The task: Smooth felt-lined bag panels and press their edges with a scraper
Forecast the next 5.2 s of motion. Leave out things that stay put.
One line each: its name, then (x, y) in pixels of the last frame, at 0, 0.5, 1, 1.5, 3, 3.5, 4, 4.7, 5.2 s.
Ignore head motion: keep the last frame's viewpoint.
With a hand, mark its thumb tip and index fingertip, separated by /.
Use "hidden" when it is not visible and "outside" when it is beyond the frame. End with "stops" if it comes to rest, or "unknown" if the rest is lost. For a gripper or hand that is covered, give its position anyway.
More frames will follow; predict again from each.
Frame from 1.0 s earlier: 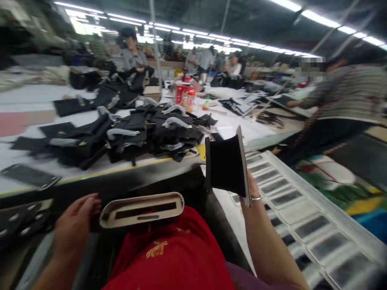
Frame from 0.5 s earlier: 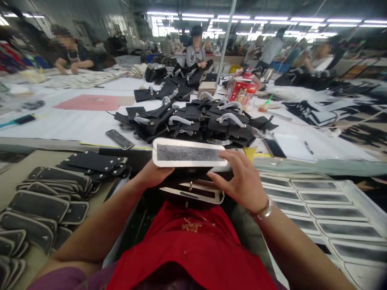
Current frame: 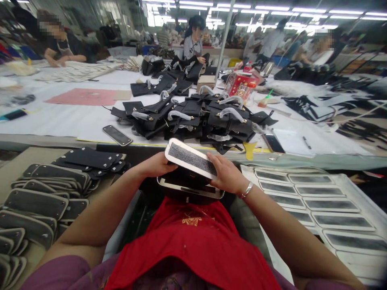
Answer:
white-edged felt-lined bag insert: (191, 161) (185, 175) (182, 184) (192, 185) (196, 182) (191, 183) (191, 184) (188, 185) (192, 185)
black handbag shell: (190, 191) (190, 191) (185, 193) (191, 191) (195, 197) (194, 198) (191, 200) (188, 197) (195, 198)
left hand: (178, 168)/(183, 159) (154, 165)/(155, 161) (165, 180)/(163, 167) (189, 201)/(198, 181) (201, 192)/(208, 186) (166, 174)/(163, 172) (163, 176)/(159, 182) stops
right hand: (210, 179)/(207, 155) (203, 188)/(199, 167) (198, 197)/(190, 179) (205, 178)/(200, 170) unknown

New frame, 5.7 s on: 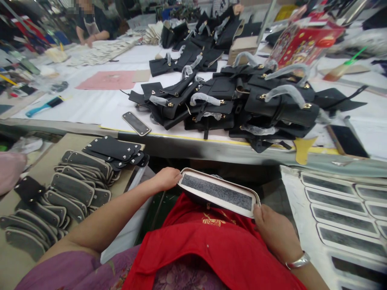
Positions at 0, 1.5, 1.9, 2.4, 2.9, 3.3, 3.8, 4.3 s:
black handbag shell: (216, 202) (217, 204) (216, 204) (220, 203) (213, 202) (213, 198) (213, 195) (222, 203)
left hand: (182, 174)/(178, 181) (182, 178)/(177, 183) (178, 169)/(179, 178) (186, 177)/(180, 180) (186, 178)/(183, 173) (241, 225)/(250, 212) (241, 229)/(246, 210) (236, 221)/(244, 197)
right hand: (259, 216)/(257, 214) (260, 217)/(258, 215) (258, 217)/(257, 214) (259, 217)/(259, 215) (258, 205)/(259, 218) (257, 205)/(257, 216) (261, 206)/(261, 213) (250, 202)/(260, 214)

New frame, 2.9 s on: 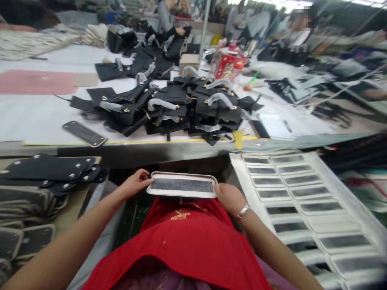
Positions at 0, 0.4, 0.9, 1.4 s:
left hand: (156, 179)/(152, 175) (207, 206)/(212, 192) (208, 208)/(210, 192) (202, 202)/(205, 181)

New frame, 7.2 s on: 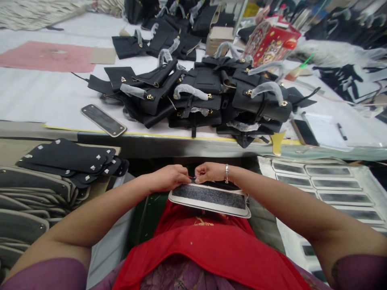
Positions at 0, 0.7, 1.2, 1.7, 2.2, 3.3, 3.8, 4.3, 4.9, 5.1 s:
white-edged felt-lined bag insert: (209, 198) (211, 198) (212, 199) (214, 205) (214, 202) (208, 194) (209, 192) (207, 190) (203, 191) (209, 188)
black handbag shell: (208, 208) (211, 207) (211, 211) (215, 218) (215, 213) (209, 196) (209, 196) (208, 195) (205, 198) (210, 196)
left hand: (186, 183)/(190, 186) (184, 185)/(189, 185) (184, 187)/(190, 187) (226, 225)/(224, 219) (227, 218)/(222, 219) (220, 202)/(217, 203) (200, 201)/(196, 200) (194, 194)/(193, 195) (178, 190)/(181, 189) (174, 192)/(184, 188)
right hand: (196, 184)/(201, 181) (208, 187)/(212, 183) (239, 194)/(243, 192) (244, 228)/(241, 220) (246, 222)/(242, 223) (224, 205)/(217, 216) (212, 201)/(205, 210) (196, 198)/(190, 209) (185, 193)/(179, 204) (179, 190)/(174, 206)

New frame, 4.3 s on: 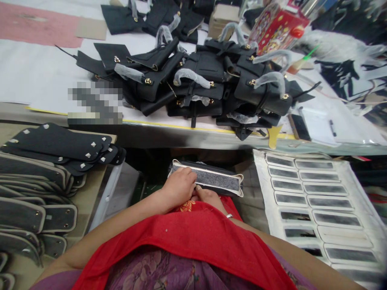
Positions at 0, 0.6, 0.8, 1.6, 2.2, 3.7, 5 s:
white-edged felt-lined bag insert: (206, 179) (203, 180) (209, 177) (222, 187) (218, 189) (216, 192) (216, 192)
black handbag shell: (207, 184) (204, 187) (210, 185) (224, 197) (218, 194) (216, 200) (217, 200)
yellow plastic scraper: (273, 136) (273, 136) (273, 136) (277, 137) (272, 162) (247, 189) (241, 183)
left hand: (194, 183)/(192, 184) (178, 179)/(181, 178) (174, 180)/(184, 177) (221, 189)/(222, 178) (248, 206)/(245, 181) (246, 181)/(239, 185) (233, 184)/(225, 185)
right hand: (195, 186)/(189, 197) (185, 182)/(179, 192) (178, 179)/(174, 193) (301, 155)/(300, 155) (292, 177)/(293, 175) (243, 176)/(243, 183) (230, 178)/(234, 182)

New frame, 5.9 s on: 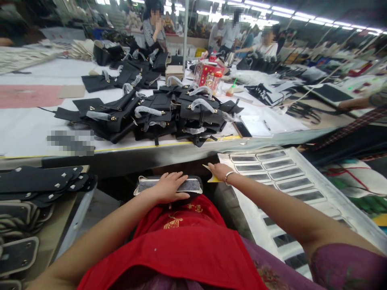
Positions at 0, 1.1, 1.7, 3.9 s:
yellow plastic scraper: (214, 179) (211, 201) (206, 199) (211, 165)
left hand: (188, 196)/(187, 177) (195, 193)/(202, 173) (192, 189)/(202, 177) (197, 198)/(196, 177)
right hand: (208, 167)/(210, 168) (208, 197)/(206, 199) (203, 194)/(202, 198) (205, 162)/(204, 164)

